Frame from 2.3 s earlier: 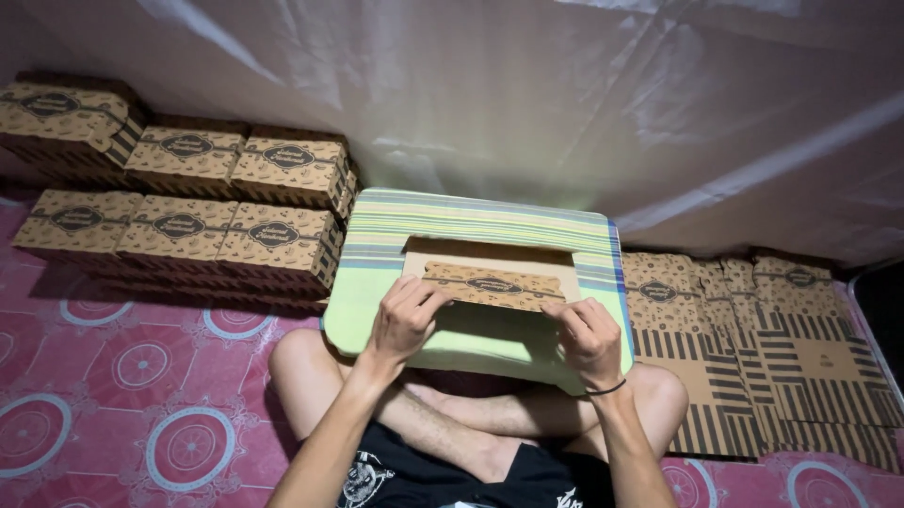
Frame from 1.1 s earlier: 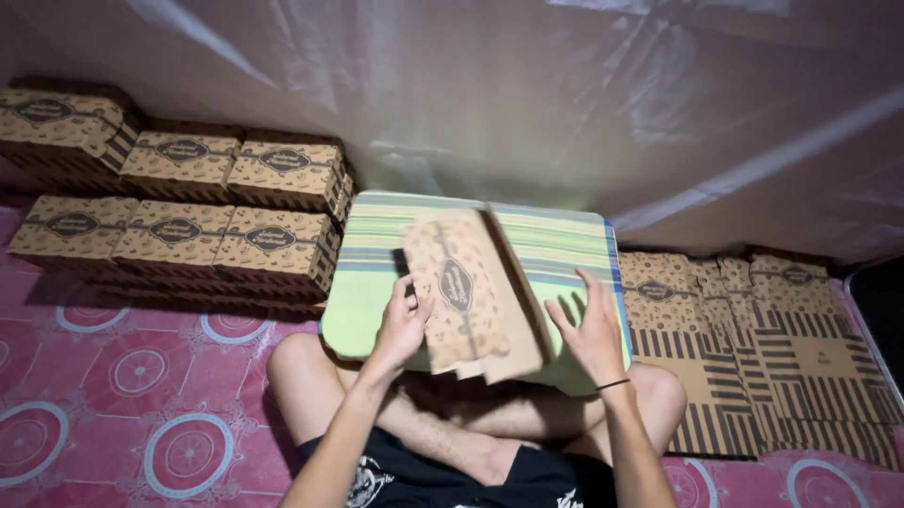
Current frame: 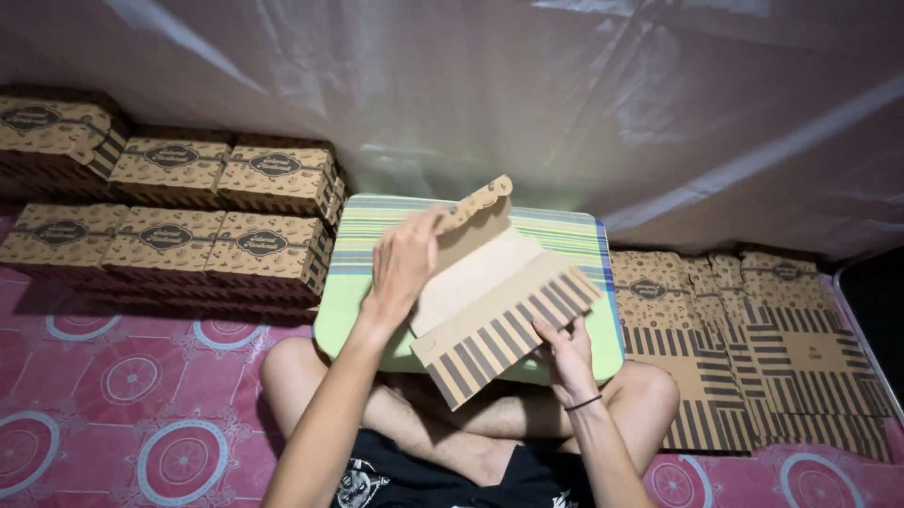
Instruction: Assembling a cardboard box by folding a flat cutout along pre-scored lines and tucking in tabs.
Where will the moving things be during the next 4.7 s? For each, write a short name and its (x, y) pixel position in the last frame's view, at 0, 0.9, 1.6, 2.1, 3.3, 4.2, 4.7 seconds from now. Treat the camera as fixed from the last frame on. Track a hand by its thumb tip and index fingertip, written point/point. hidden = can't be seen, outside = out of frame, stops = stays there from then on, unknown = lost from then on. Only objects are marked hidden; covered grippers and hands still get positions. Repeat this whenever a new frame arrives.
brown printed cardboard box cutout: (494, 292) (487, 302) (483, 302) (484, 302) (478, 300) (481, 293) (470, 296)
left hand: (427, 235)/(445, 212) (445, 309)/(470, 271) (475, 313)/(457, 279) (478, 315)/(469, 289) (486, 349)/(480, 308) (433, 307)/(438, 312) (441, 320)/(419, 287)
right hand: (530, 311)/(568, 305) (504, 342)/(511, 315) (504, 355)/(547, 281) (550, 308)/(553, 294) (498, 349)/(499, 320) (532, 332)/(517, 335) (464, 373)/(461, 356)

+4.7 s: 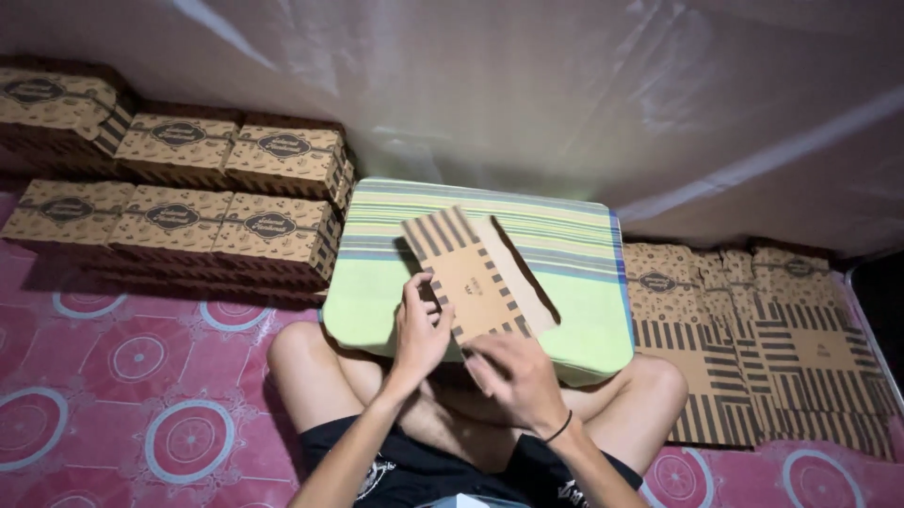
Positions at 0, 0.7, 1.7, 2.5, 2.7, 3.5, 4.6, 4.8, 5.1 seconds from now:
brown printed cardboard box cutout: (479, 286) (504, 276) (501, 266) (500, 256) (497, 255) (504, 255) (530, 267) (534, 265) (526, 269)
left hand: (449, 310)/(427, 276) (497, 342)/(481, 284) (394, 319)/(397, 283) (406, 323)/(402, 296) (405, 295)/(398, 308) (442, 324)/(436, 303) (411, 305)/(406, 313) (407, 304)/(405, 313) (448, 311)/(444, 311)
right hand: (472, 364)/(470, 347) (572, 303)/(565, 288) (610, 303)/(600, 287) (496, 363)/(481, 343) (492, 344)/(475, 324) (493, 298)/(475, 299) (501, 302)/(485, 302) (499, 301)/(482, 300) (490, 307)/(477, 306)

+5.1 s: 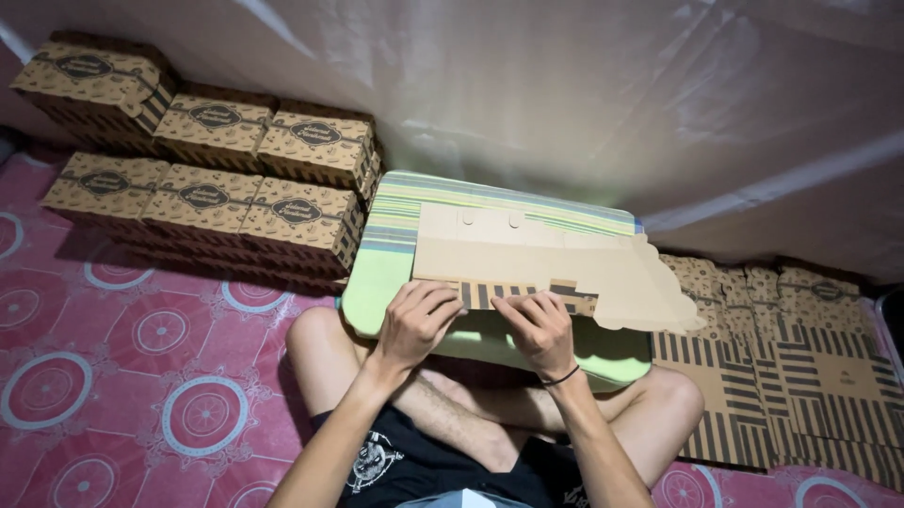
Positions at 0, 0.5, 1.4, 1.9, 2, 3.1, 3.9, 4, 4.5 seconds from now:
brown printed cardboard box cutout: (545, 268) (536, 269) (515, 266) (509, 265) (511, 264) (511, 264) (480, 265) stops
left hand: (464, 305)/(460, 304) (443, 284)/(446, 289) (485, 301)/(492, 306) (481, 304)/(482, 303) (472, 300)/(470, 300) (461, 296)/(477, 297) (505, 305)/(513, 298) (507, 291)/(520, 295) (532, 298)/(538, 296)
right hand: (506, 304)/(494, 301) (526, 300)/(520, 293) (520, 297)/(507, 307) (510, 301)/(500, 306) (515, 299)/(505, 305) (506, 290)/(487, 296) (561, 306)/(543, 301) (568, 306)/(546, 303) (558, 309)/(543, 300)

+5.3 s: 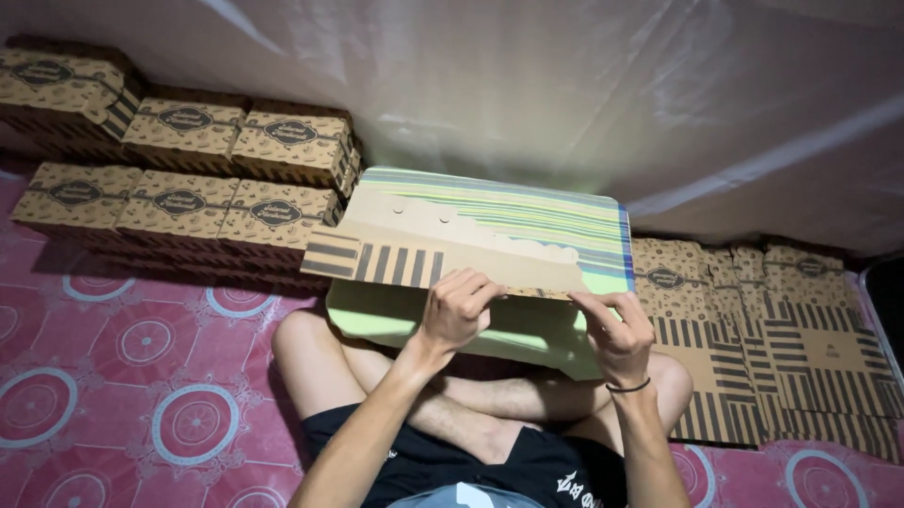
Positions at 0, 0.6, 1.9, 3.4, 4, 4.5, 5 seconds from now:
brown printed cardboard box cutout: (458, 255) (457, 256) (458, 263) (515, 287) (533, 275) stops
left hand: (485, 294)/(500, 292) (489, 297)/(500, 295) (508, 299)/(530, 300) (418, 251)/(428, 230) (426, 301)/(400, 309) (420, 280)/(440, 272) (419, 278)/(435, 276)
right hand: (591, 296)/(571, 298) (551, 301)/(548, 292) (591, 310)/(582, 314) (552, 328)/(563, 312) (578, 305)/(555, 299) (571, 314)/(548, 310) (523, 328)/(516, 328)

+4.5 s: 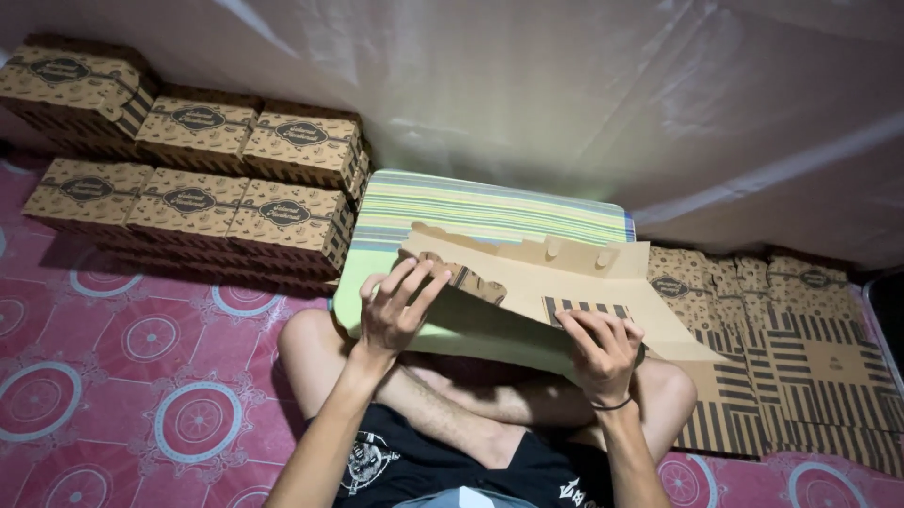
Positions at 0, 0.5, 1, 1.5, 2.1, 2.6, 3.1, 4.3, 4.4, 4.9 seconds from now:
brown printed cardboard box cutout: (544, 279) (539, 278) (538, 267) (529, 269) (525, 266) (546, 267) (547, 268) (529, 267) (527, 269) (514, 278)
left hand: (432, 280)/(451, 273) (430, 278)/(446, 277) (455, 285)/(461, 285) (474, 291)/(483, 294) (486, 285)/(498, 294) (422, 269)/(434, 272) (428, 268)/(431, 274) (451, 279)/(465, 284) (446, 280)/(461, 284) (482, 293)/(495, 298)
right hand: (581, 319)/(558, 314) (532, 332)/(526, 332) (547, 287)/(523, 289) (541, 292)/(516, 295) (539, 291)/(521, 294) (568, 295)/(544, 292) (567, 300)/(544, 293) (551, 304)/(526, 294) (543, 307)/(520, 297) (524, 298)/(504, 299)

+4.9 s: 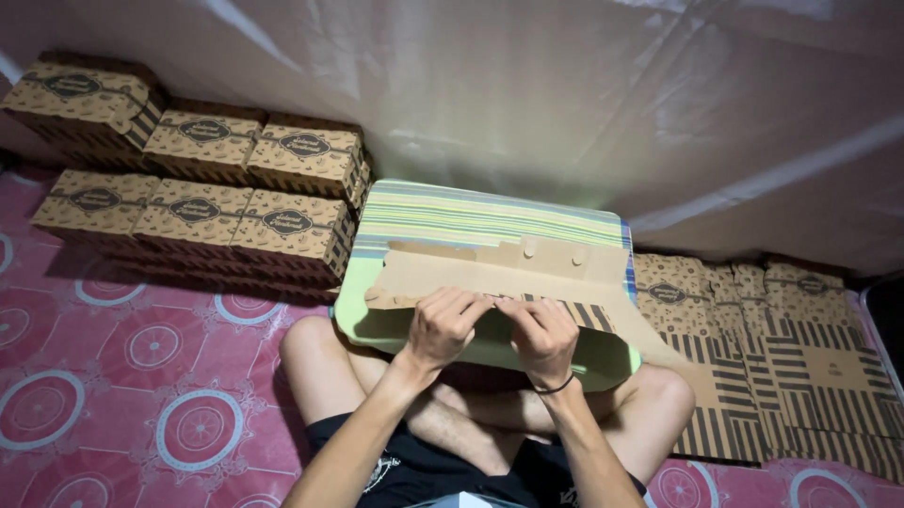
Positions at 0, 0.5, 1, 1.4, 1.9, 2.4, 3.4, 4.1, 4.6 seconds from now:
brown printed cardboard box cutout: (508, 282) (471, 271) (450, 274) (447, 269) (440, 271) (446, 269) (446, 262) (448, 268) (452, 274)
left hand: (478, 298)/(490, 302) (413, 278)/(427, 280) (494, 309)/(498, 298) (476, 290)/(489, 300) (469, 289)/(486, 300) (477, 292)/(489, 302) (510, 296)/(519, 305) (478, 283)/(489, 297) (497, 296)/(509, 306)
right hand: (519, 302)/(499, 303) (554, 333)/(551, 330) (577, 313)/(554, 309) (585, 312)/(562, 313) (597, 308)/(582, 314) (534, 306)/(534, 297) (537, 301)/(529, 302) (540, 301)/(531, 299) (543, 307)/(525, 306)

